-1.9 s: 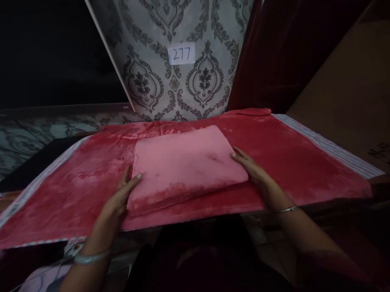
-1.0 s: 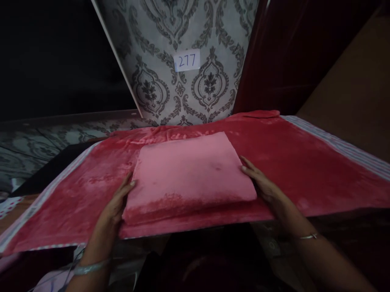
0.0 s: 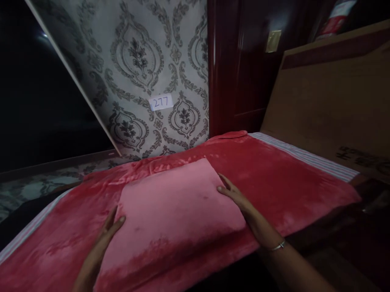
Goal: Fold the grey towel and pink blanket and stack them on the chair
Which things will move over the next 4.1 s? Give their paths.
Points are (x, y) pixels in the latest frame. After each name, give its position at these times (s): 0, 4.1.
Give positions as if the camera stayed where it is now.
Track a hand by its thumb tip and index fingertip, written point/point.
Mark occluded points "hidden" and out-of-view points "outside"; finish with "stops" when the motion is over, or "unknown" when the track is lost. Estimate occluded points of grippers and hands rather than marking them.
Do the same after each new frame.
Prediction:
folded pink blanket: (172, 219) (306, 218)
left hand: (126, 211)/(118, 205) (233, 149)/(216, 131)

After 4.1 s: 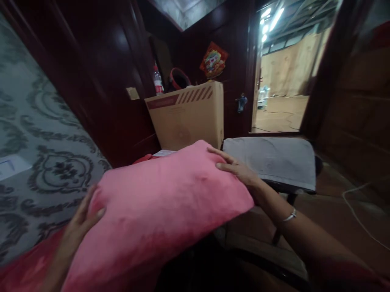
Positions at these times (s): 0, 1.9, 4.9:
folded pink blanket: (158, 215) outside (115, 272)
left hand: (104, 199)/(93, 187) outside (72, 235)/(70, 238)
right hand: (215, 165)/(208, 150) (144, 230)/(147, 225) (141, 201)/(142, 198)

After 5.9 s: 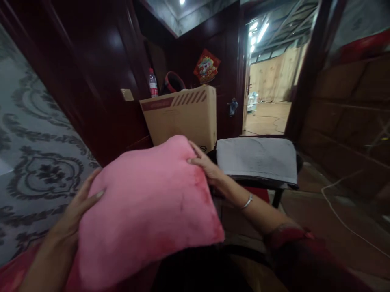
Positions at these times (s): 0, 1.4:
folded pink blanket: (149, 209) (255, 151)
left hand: (105, 188)/(98, 169) (220, 133)/(217, 129)

